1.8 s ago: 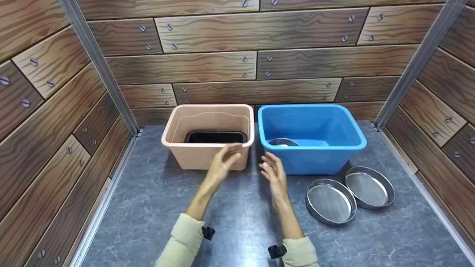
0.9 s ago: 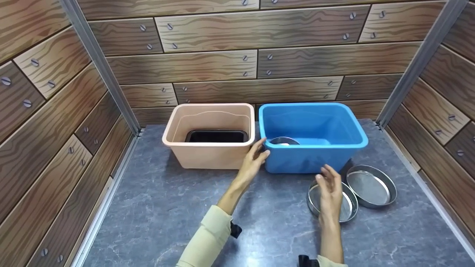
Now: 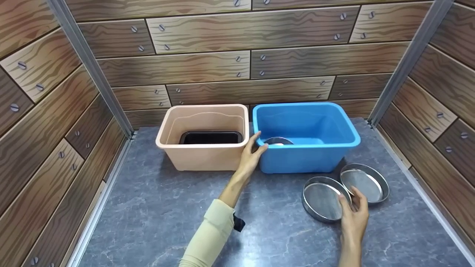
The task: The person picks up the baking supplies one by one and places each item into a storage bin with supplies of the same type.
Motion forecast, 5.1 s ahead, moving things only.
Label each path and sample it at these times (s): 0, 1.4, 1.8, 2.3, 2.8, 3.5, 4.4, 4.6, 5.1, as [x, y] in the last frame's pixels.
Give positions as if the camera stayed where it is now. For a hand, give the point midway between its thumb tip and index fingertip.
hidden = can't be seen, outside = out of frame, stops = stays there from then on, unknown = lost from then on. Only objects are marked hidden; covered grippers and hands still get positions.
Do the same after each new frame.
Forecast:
round metal sieve: [327, 199] [327, 199] [326, 199] [327, 200] [323, 194] [329, 186] [331, 181] [332, 179] [333, 172]
right hand: [349, 191] [345, 202] [346, 203] [348, 202] [344, 202] [348, 196] [351, 191] [353, 190] [353, 184]

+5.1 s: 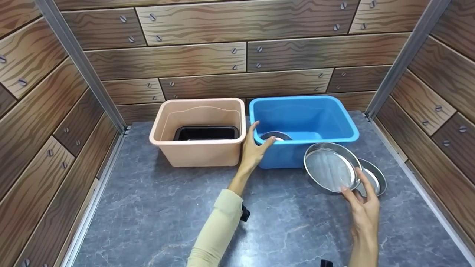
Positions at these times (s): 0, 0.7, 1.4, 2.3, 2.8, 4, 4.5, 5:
round metal sieve: [332, 168] [328, 155] [317, 144] [309, 132] [303, 124] [297, 119] [295, 119] [292, 121]
right hand: [352, 179] [350, 167] [339, 154] [328, 141] [322, 133] [315, 124] [312, 124] [307, 124]

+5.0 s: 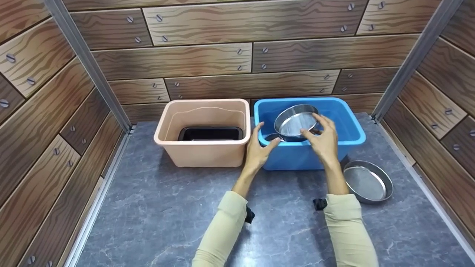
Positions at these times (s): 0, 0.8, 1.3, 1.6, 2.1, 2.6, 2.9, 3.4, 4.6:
round metal sieve: [297, 122] [295, 127] [282, 137] stops
right hand: [312, 126] [309, 127] [313, 127] [313, 127] [316, 129] [320, 135] [321, 138] [325, 146] [338, 167]

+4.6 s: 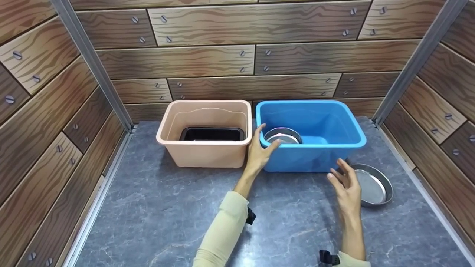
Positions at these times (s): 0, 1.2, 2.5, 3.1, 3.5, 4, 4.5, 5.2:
right hand: [338, 169] [370, 188] [380, 197] [381, 196] [381, 196] [385, 197] stops

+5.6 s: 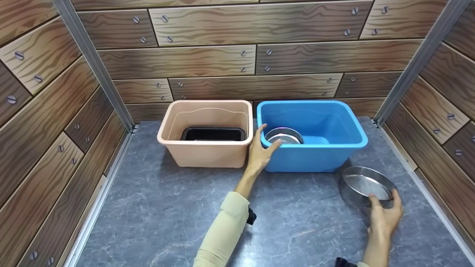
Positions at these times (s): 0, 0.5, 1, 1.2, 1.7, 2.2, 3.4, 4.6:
round metal sieve: [369, 185] [375, 181] [381, 178] [383, 178] [390, 174] [397, 171] [377, 150] [352, 136]
right hand: [386, 194] [391, 193] [398, 191] [400, 190] [407, 188] [414, 185] [392, 164] [369, 148]

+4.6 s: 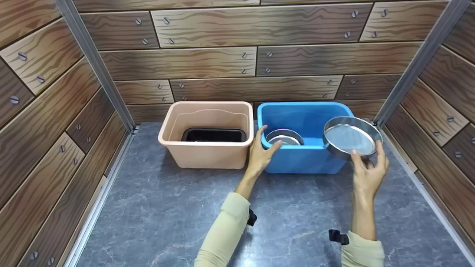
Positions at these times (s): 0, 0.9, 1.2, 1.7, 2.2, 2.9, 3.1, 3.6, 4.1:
round metal sieve: [352, 138] [339, 132] [337, 131] [333, 129] [331, 128] [329, 130] [324, 136] [318, 140] [318, 140]
right hand: [369, 149] [355, 141] [353, 139] [347, 135] [345, 132] [341, 132] [342, 133] [338, 136] [332, 141]

